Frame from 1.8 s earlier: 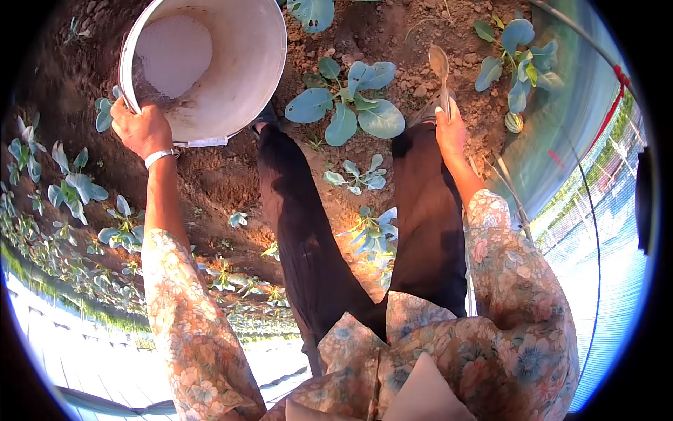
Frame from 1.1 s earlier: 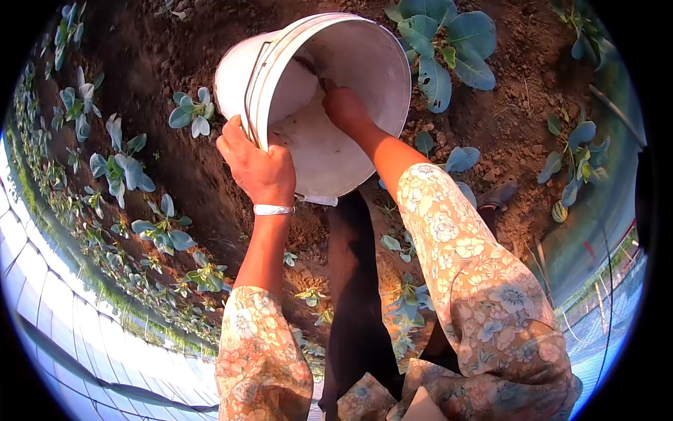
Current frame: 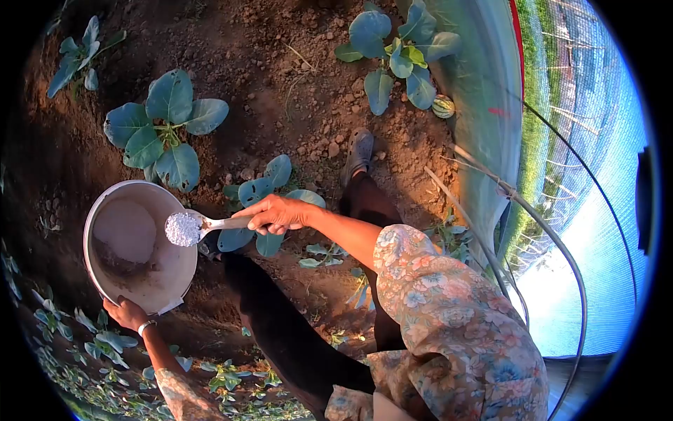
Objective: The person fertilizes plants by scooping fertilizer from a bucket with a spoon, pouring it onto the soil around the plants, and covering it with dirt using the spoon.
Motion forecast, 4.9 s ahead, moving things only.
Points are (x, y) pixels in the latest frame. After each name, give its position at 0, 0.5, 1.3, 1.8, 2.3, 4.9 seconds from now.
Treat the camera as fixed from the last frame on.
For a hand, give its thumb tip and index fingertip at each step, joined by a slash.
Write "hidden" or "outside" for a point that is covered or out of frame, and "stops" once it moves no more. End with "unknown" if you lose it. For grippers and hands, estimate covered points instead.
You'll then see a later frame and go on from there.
white plastic bucket: (141, 246) (143, 243) (149, 240) (151, 235) (144, 238) hidden
metal spoon with dark handle: (208, 225) (316, 61) (268, 11) (293, 37) (329, 25) (94, 116)
left hand: (117, 298)/(105, 294) (121, 296)/(108, 291) (128, 293)/(113, 290) stops
right hand: (254, 227)/(238, 219) (347, 73)/(338, 72) (295, 16)/(281, 1) (335, 31)/(312, 25) (369, 23)/(343, 14) unknown

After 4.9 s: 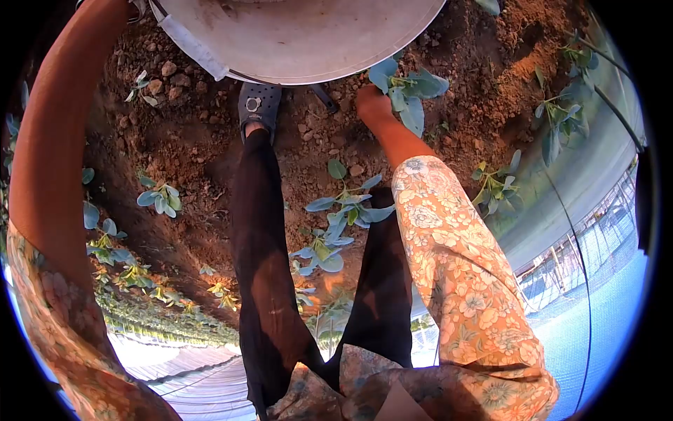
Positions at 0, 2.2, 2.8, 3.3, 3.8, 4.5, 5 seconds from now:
metal spoon with dark handle: (323, 97) hidden (393, 143) outside (353, 3) (454, 67) (484, 65)

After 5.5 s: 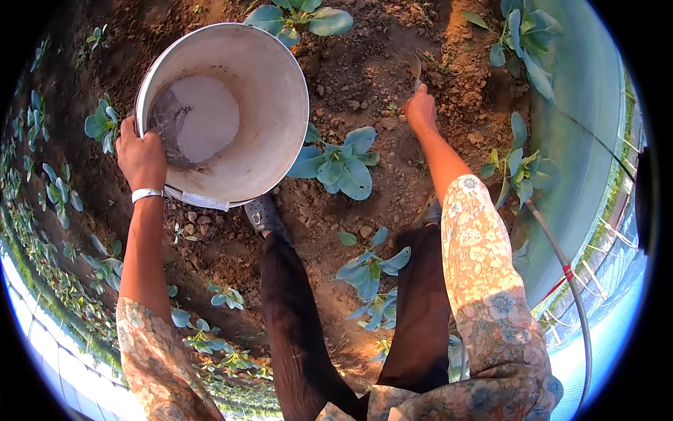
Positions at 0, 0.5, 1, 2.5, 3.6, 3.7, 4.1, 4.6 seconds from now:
white plastic bucket: (222, 115) (230, 119) (205, 134) (234, 126) (232, 119) (231, 118) (241, 126) (239, 125)
metal spoon with dark handle: (416, 81) (411, 91) (230, 112) (400, 202) (425, 181) (443, 171) (437, 180) (400, 195)
left hand: (145, 131)/(136, 116) (162, 133)/(145, 117) (167, 150)/(146, 135) (157, 144)/(147, 132) (154, 131)/(143, 120) (155, 132)/(143, 120) (167, 131)/(153, 122) (166, 130)/(151, 121)
right hand: (406, 100)/(415, 94) (413, 130)/(422, 108) (245, 137)/(244, 122) (415, 222)/(415, 204) (431, 208)/(434, 190) (440, 194)/(445, 178) (436, 209)/(441, 189) (411, 225)/(413, 204)

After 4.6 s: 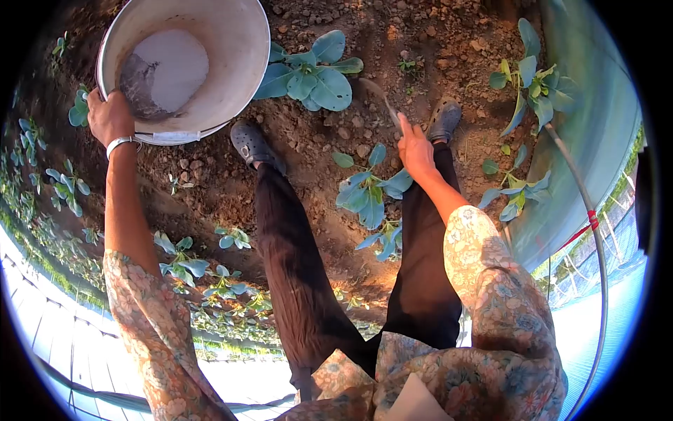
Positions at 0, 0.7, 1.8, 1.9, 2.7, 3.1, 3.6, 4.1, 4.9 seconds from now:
white plastic bucket: (183, 61) (133, 89) (161, 76) (162, 75) (170, 58) (169, 65) (175, 59) (177, 68) (185, 61)
metal spoon with dark handle: (387, 103) (230, 47) (280, 66) (318, 60) (474, 46) outside (455, 27) (496, 11) (417, 16)
left hand: (111, 91)/(101, 89) (110, 115)/(94, 110) (98, 124)/(90, 114) (98, 122)/(89, 113) (99, 95)/(91, 91) (98, 98)/(88, 96) (101, 90)/(94, 89) (108, 102)/(97, 103) (119, 90)/(106, 90)
right hand: (405, 139)/(404, 113) (204, 71)/(202, 55) (340, 50)/(325, 47) (389, 55)/(369, 50) (509, 51)/(500, 55) (489, 4)/outside (513, 32)/(489, 10) (542, 34)/(524, 8) (504, 72)/(505, 71)

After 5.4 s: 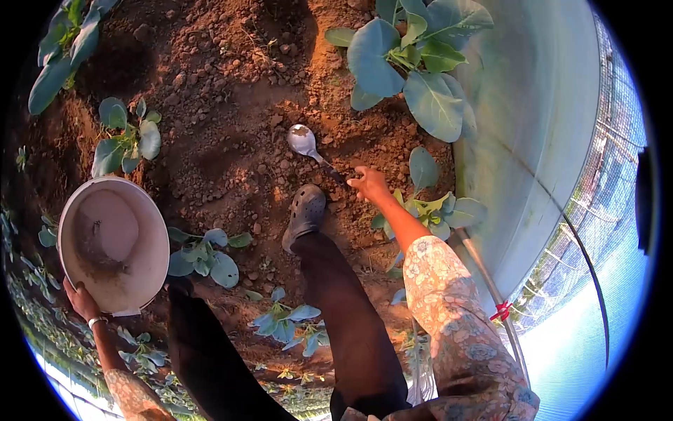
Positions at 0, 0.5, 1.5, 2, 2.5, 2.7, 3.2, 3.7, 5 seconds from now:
white plastic bucket: (113, 246) (103, 237) (105, 239) (104, 240) (89, 250) (70, 262) (19, 216) (15, 147) hidden
metal spoon with dark handle: (319, 158) (312, 157) (349, 105) (361, 120) (205, 212) (156, 257) (81, 242) (115, 123) (65, 135)
left hand: (77, 283)/(67, 273) (64, 271)/(59, 259) (65, 272)/(59, 260) (66, 272)/(60, 261) (66, 276)/(56, 265) (55, 283)/(48, 271) unknown
right hand: (351, 182)/(358, 171) (317, 180)/(323, 180) (336, 131)/(348, 116) (334, 145)/(347, 131) (173, 273)/(185, 260) (120, 317)/(122, 299) (34, 288)/(38, 266) (78, 143)/(81, 133) (12, 170)/(18, 158)

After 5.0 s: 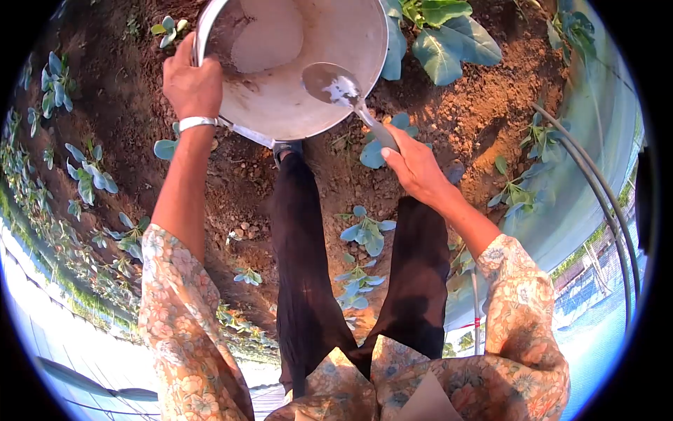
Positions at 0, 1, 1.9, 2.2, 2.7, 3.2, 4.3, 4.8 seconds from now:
white plastic bucket: (291, 59) (305, 47) (296, 53) (299, 54) (294, 55) (299, 55) (304, 55) (308, 57)
metal spoon with dark handle: (360, 107) (318, 87) (426, 117) (428, 121) (456, 151) (492, 168) (477, 154) (501, 116)
left hand: (205, 57)/(193, 32) (226, 64)/(211, 36) (215, 64)/(206, 42) (224, 63)/(212, 42) (230, 63)/(208, 42) (242, 63)/(219, 41) (253, 65)/(227, 42) (244, 65)/(228, 41)
right hand: (383, 150)/(385, 138) (349, 108)/(340, 102) (431, 135)/(428, 130) (434, 139)/(429, 134) (461, 169)/(451, 162) (493, 177)/(484, 173) (476, 173)/(481, 161) (493, 137)/(499, 129)

